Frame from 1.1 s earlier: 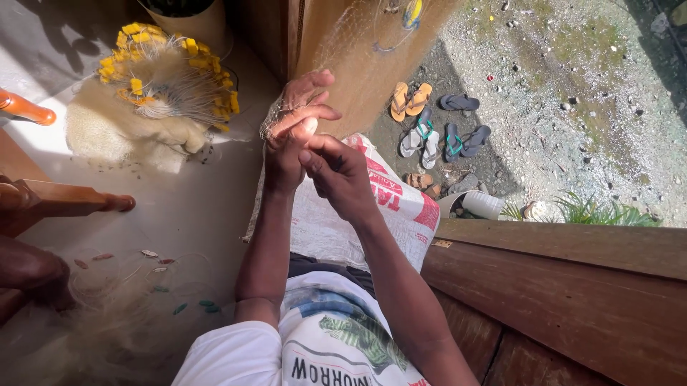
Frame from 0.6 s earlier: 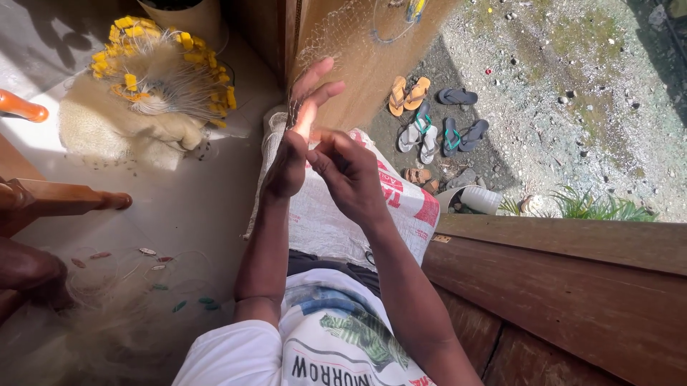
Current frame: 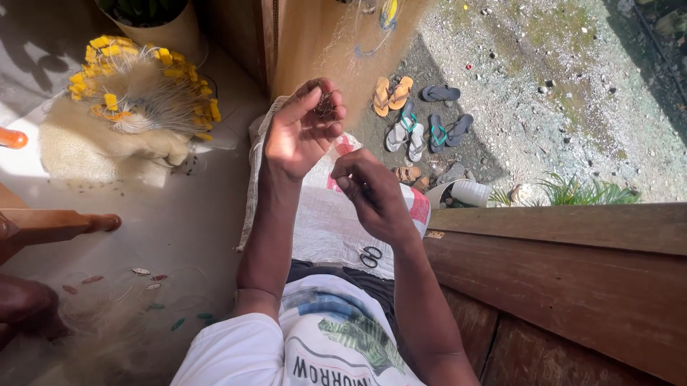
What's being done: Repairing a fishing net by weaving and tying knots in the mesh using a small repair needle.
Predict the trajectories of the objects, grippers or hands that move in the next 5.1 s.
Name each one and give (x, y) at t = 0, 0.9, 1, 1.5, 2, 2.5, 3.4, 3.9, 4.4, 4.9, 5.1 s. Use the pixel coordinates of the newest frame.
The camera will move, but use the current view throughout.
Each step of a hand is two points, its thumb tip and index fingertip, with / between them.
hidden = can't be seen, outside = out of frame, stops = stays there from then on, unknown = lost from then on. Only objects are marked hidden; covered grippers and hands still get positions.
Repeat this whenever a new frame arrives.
fine translucent fishing net: (338, 56) (319, 76) (317, 77) (302, 74) (303, 75) (319, 81) (326, 94) (316, 92) (295, 90) (302, 97) (302, 94)
small dark net repair needle: (357, 182) (334, 198) (336, 200) (348, 203) (364, 202) (398, 186) (377, 206) (373, 208) (369, 218) stops
left hand: (315, 93)/(329, 86) (313, 106)/(322, 103) (315, 110)/(318, 105) (304, 111)/(299, 113) (297, 122)/(303, 127) (326, 138)/(333, 140) (318, 125)/(341, 128) (328, 121)/(325, 123) (299, 120)/(301, 123) (316, 131)/(310, 140) (320, 133)/(300, 138)
right hand: (339, 177)/(336, 182) (326, 190)/(324, 193) (327, 191)/(324, 194) (332, 189)/(328, 189) (352, 203)/(348, 192) (406, 196)/(399, 163) (386, 202)/(374, 195) (380, 206)/(372, 201) (374, 218)/(365, 211) (366, 224)/(357, 214) (369, 223)/(361, 215)

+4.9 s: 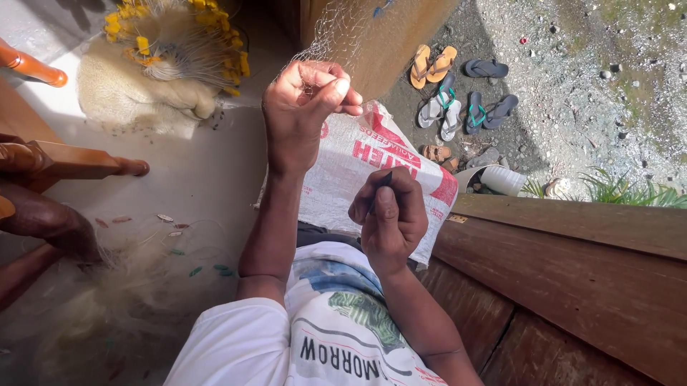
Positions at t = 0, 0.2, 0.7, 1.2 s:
small dark net repair needle: (381, 188) (385, 188) (387, 184) (397, 134)
left hand: (343, 81)/(335, 92) (347, 83)/(324, 87) (341, 81)/(342, 84) (309, 92)/(325, 104)
right hand: (386, 193)/(378, 181) (390, 193)/(383, 184) (394, 187)/(386, 178) (396, 138)/(392, 115)

